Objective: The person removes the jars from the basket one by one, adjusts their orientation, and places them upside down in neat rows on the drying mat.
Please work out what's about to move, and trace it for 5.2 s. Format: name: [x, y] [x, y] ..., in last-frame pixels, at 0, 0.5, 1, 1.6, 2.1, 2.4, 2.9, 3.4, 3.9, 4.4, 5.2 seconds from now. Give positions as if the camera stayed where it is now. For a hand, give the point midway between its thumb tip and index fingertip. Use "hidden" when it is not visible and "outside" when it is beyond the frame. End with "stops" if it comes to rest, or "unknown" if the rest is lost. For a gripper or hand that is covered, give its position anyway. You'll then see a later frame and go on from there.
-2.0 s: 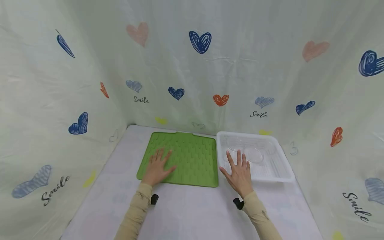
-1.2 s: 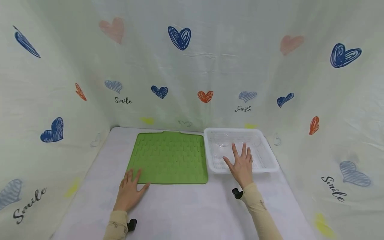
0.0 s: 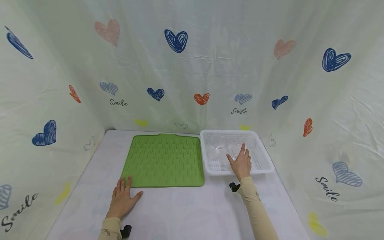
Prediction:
clear plastic jar: [235, 152] [235, 152] [234, 152] [233, 148] [225, 147] [219, 149] [211, 152] [207, 153] [201, 155] [197, 158] [194, 158]
right hand: [235, 150] [234, 150] [235, 150] [235, 147] [226, 146] [219, 148] [209, 152] [204, 154] [195, 158] [189, 165] [188, 168]

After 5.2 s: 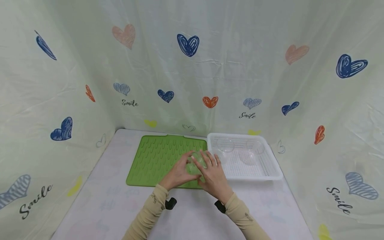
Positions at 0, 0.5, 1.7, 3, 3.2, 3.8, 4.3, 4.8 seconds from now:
clear plastic jar: [201, 160] [201, 160] [198, 161] [172, 152] [167, 150] [156, 144] [151, 144] [149, 144]
left hand: [196, 165] [191, 162] [186, 165] [144, 184] stops
right hand: [194, 170] [219, 156] [212, 158] [177, 147] [169, 145] [155, 141] [148, 145] [148, 143]

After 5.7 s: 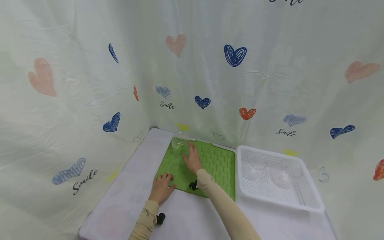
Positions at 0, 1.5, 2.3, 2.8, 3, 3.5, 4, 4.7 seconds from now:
right hand: [182, 148] [223, 164] [257, 159] [259, 159] [258, 157] [255, 157] [255, 158] [259, 159]

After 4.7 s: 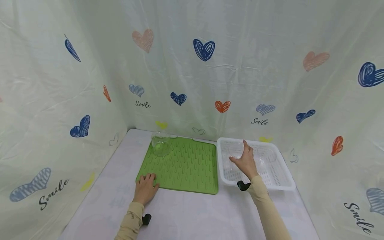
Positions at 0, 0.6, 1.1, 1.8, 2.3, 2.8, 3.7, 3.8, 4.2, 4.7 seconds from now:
clear plastic jar: [236, 154] [234, 149] [230, 148] [222, 152] [214, 155] [209, 157] stops
left hand: [155, 183] [155, 184] [155, 184] [162, 175] [197, 159] [205, 160] [203, 159] [201, 158] stops
right hand: [236, 149] [235, 145] [228, 145] [216, 152] [207, 158] [202, 161] [200, 165] [200, 165] [218, 151] [234, 146]

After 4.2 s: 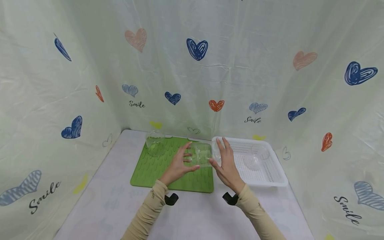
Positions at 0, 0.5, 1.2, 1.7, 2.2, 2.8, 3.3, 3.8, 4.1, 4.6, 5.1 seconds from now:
clear plastic jar: [204, 155] [204, 155] [204, 155] [203, 155] [205, 156] [201, 153] [194, 147] [187, 142] [183, 143] [180, 143] [178, 145]
left hand: [194, 155] [194, 155] [194, 156] [193, 156] [192, 157] [184, 160] [158, 174] [149, 182] stops
right hand: [212, 149] [228, 144] [221, 149] [218, 149] [218, 148] [214, 142] [200, 137] [188, 133] [183, 134] [178, 136] [177, 140]

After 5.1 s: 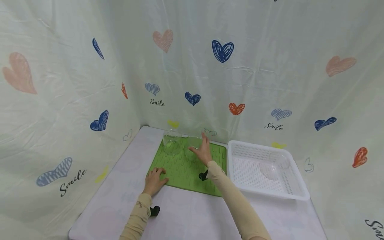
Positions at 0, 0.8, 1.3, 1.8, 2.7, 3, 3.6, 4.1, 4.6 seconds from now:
right hand: [194, 140] [194, 143] [204, 143] [217, 153] [259, 165] [273, 166] [285, 160] [280, 157] [281, 159]

